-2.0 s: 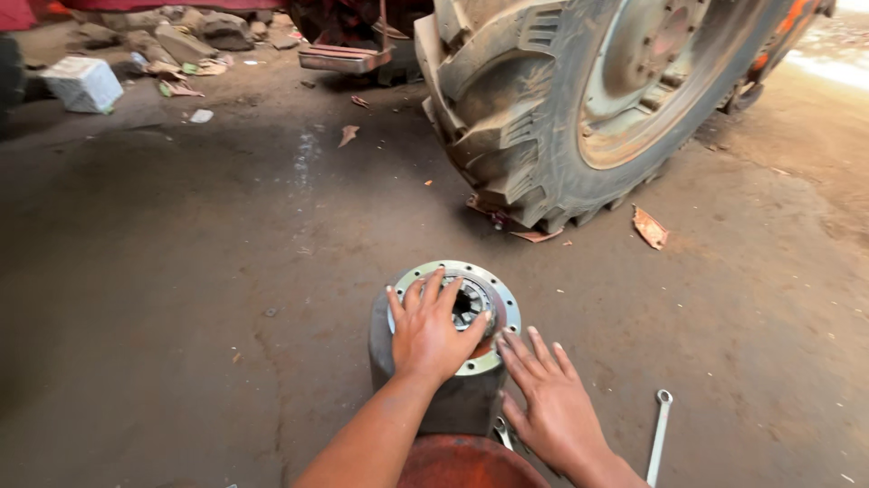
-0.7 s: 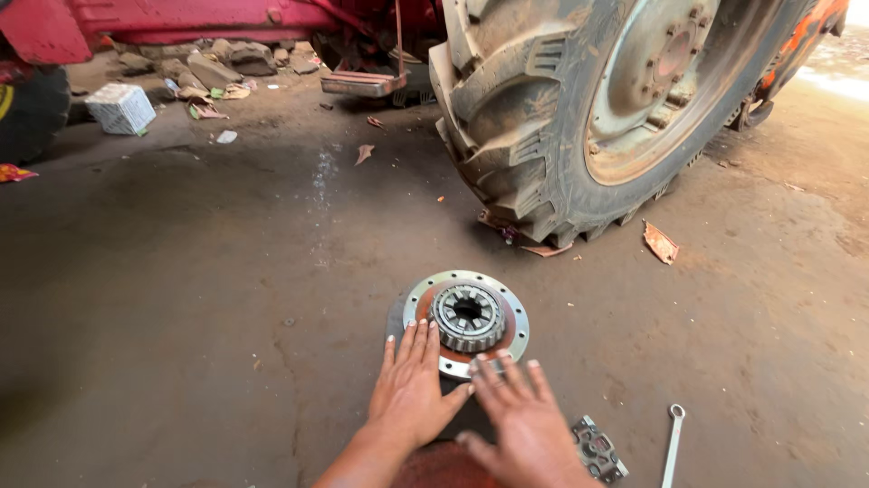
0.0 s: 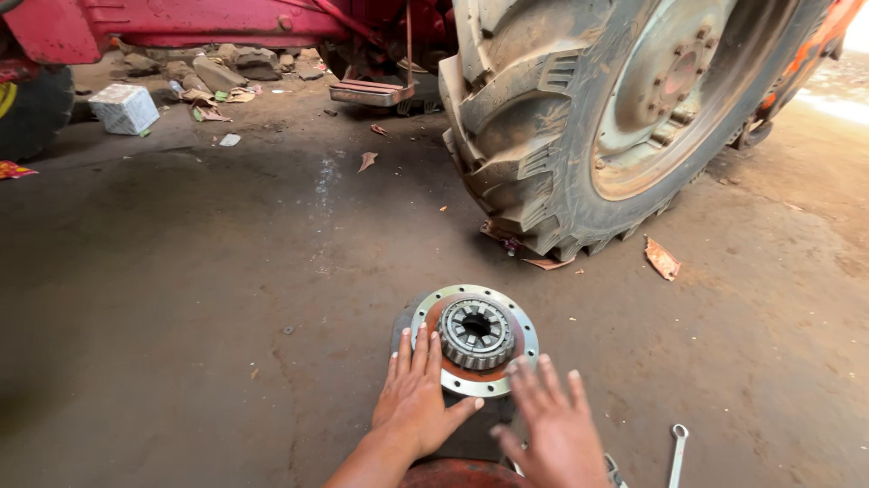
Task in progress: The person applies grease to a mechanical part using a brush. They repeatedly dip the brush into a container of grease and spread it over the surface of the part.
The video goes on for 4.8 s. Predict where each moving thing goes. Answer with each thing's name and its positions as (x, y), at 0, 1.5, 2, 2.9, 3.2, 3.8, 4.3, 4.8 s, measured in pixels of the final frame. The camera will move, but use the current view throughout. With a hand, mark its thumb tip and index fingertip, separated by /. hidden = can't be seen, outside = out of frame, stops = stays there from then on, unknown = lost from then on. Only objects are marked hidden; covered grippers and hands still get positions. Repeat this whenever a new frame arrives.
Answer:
left hand: (478, 403)/(427, 332) (472, 380)/(420, 313) (468, 387)/(419, 319) (474, 385)/(425, 317) (481, 372)/(416, 312) (476, 377)/(416, 300) (481, 379)/(416, 300) (483, 380)/(415, 306)
right hand: (492, 439)/(502, 369) (475, 434)/(494, 360) (476, 446)/(498, 367) (482, 425)/(507, 350) (490, 399)/(515, 331) (486, 388)/(510, 319) (496, 405)/(514, 331) (493, 422)/(504, 350)

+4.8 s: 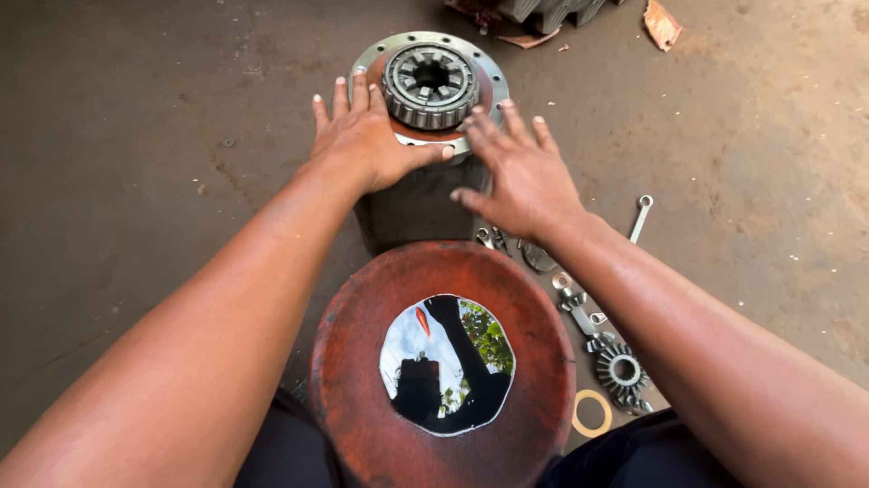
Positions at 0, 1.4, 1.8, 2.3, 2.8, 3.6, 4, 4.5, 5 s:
right hand: (465, 195)/(477, 117) (462, 184)/(488, 114) (453, 190)/(480, 109) (453, 183)/(485, 100) (454, 184)/(480, 110) (457, 195)/(477, 118) (462, 190)/(487, 110) (456, 190)/(480, 115) (456, 220)/(475, 156)

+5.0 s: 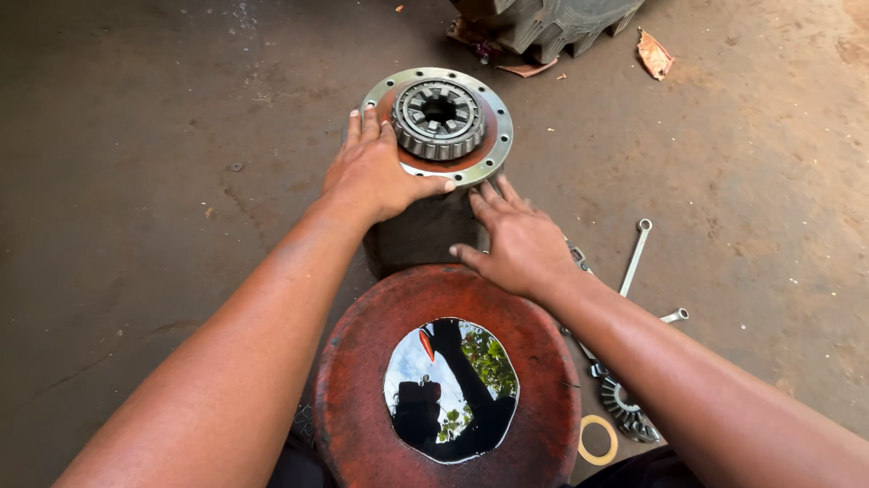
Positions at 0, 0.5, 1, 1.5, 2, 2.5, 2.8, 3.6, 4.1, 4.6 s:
orange-handled paintbrush: (428, 346) (428, 346) (428, 346) (428, 346) (428, 346) (428, 346) (428, 346) (414, 330) (472, 287) hidden
left hand: (454, 187)/(385, 112) (455, 198)/(385, 123) (459, 196)/(383, 117) (463, 192)/(390, 113) (457, 198)/(386, 121) (458, 200)/(385, 122) (458, 201)/(385, 125) (456, 198)/(382, 123) (450, 223)/(381, 143) (447, 232)/(378, 153)
right hand: (462, 249)/(482, 188) (512, 254)/(521, 229) (457, 338)/(460, 333) (442, 361)/(440, 337) (440, 374)/(443, 365) (420, 392)/(420, 366) (420, 381)/(417, 357) (408, 356)/(420, 349) (472, 304)/(474, 291) (483, 341)/(485, 333)

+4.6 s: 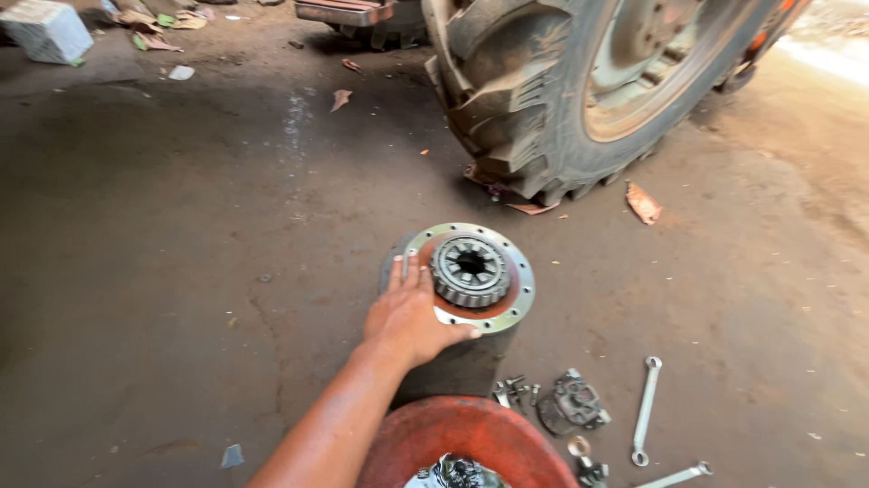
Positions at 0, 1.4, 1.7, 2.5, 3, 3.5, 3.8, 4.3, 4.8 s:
orange-handled paintbrush: hidden (588, 391) (631, 216) (495, 208) (515, 185) (512, 206) (525, 184) (469, 161) (508, 161)
left hand: (472, 330)/(411, 255) (475, 296)/(424, 234) (467, 287)/(426, 231) (471, 290)/(427, 222) (471, 287)/(430, 219) (476, 286)/(422, 220) (484, 290)/(421, 221) stops
right hand: (501, 438)/(503, 430) (588, 374)/(591, 385) (647, 222)/(632, 224) (499, 217)/(498, 209) (499, 204)/(518, 207) (502, 217)/(506, 219) (516, 195)/(515, 194) (488, 172)/(484, 178) (496, 175)/(495, 179)

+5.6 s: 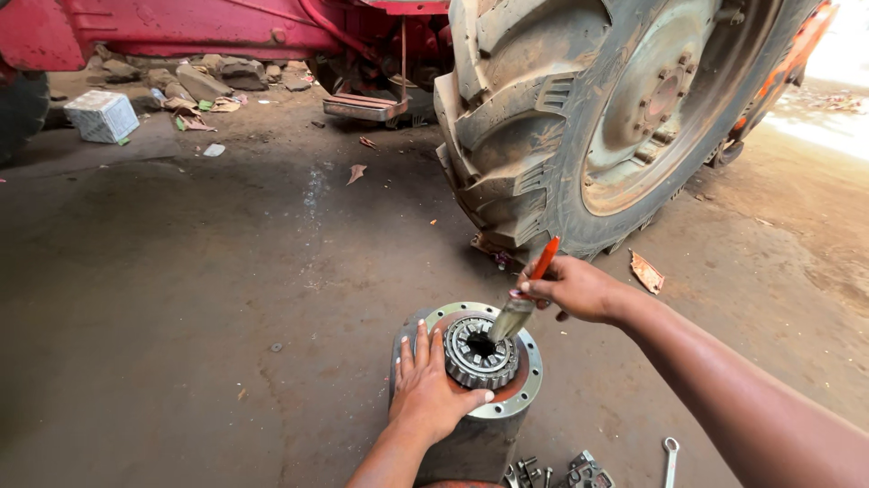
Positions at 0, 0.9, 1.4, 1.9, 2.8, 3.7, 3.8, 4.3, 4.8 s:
orange-handled paintbrush: (527, 289) (525, 302) (476, 319) (527, 321) (512, 303) (521, 273) (513, 297) (543, 332) (559, 342)
left hand: (489, 402)/(429, 327) (489, 403)/(428, 325) (483, 398)/(429, 328) (484, 399)/(434, 325) (489, 397)/(431, 328) (489, 390)/(450, 326) (490, 391)/(452, 327) (487, 383)/(448, 320) (472, 383)/(454, 331)
right hand: (521, 293)/(515, 296) (531, 305)/(527, 305) (471, 317)/(477, 316) (512, 330)/(507, 331) (520, 297)/(515, 304) (512, 289)/(513, 290) (511, 295)/(516, 298) (540, 325)/(541, 327) (560, 326)/(563, 347)

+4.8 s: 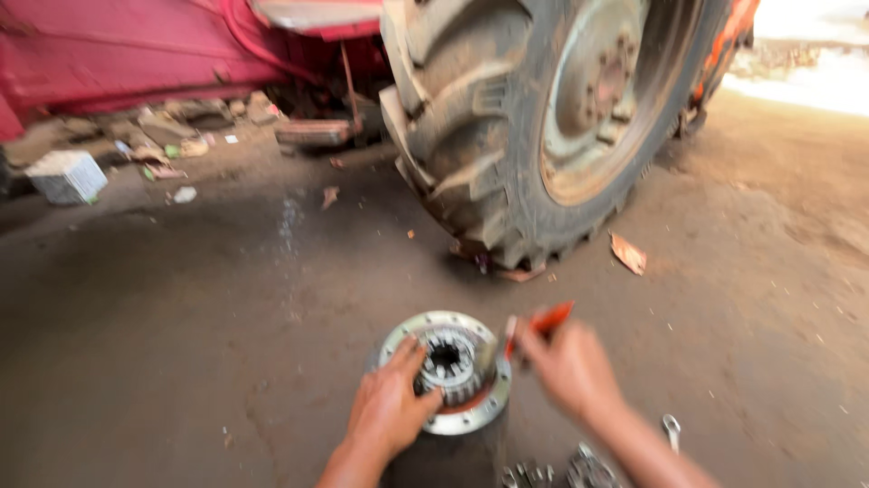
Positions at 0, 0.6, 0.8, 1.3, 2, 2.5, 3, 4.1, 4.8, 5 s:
orange-handled paintbrush: (519, 336) (517, 370) (531, 351) (545, 314) (508, 355) (524, 351) (521, 338) (486, 318) (486, 317) (503, 296)
left hand: (442, 389)/(421, 339) (441, 389)/(423, 338) (447, 392)/(422, 332) (440, 396)/(419, 336) (425, 377)/(419, 341) (421, 377)/(417, 336) (437, 385)/(424, 364) (467, 399)/(416, 331) (465, 397)/(419, 327) (467, 391)/(423, 332)
right hand: (516, 320)/(525, 340) (519, 349)/(518, 370) (543, 335)/(535, 348) (539, 312)/(539, 332) (505, 361)/(507, 383) (527, 339)/(529, 361) (525, 325)/(523, 340) (474, 319)/(481, 316) (477, 304)/(484, 312) (486, 299)/(496, 307)

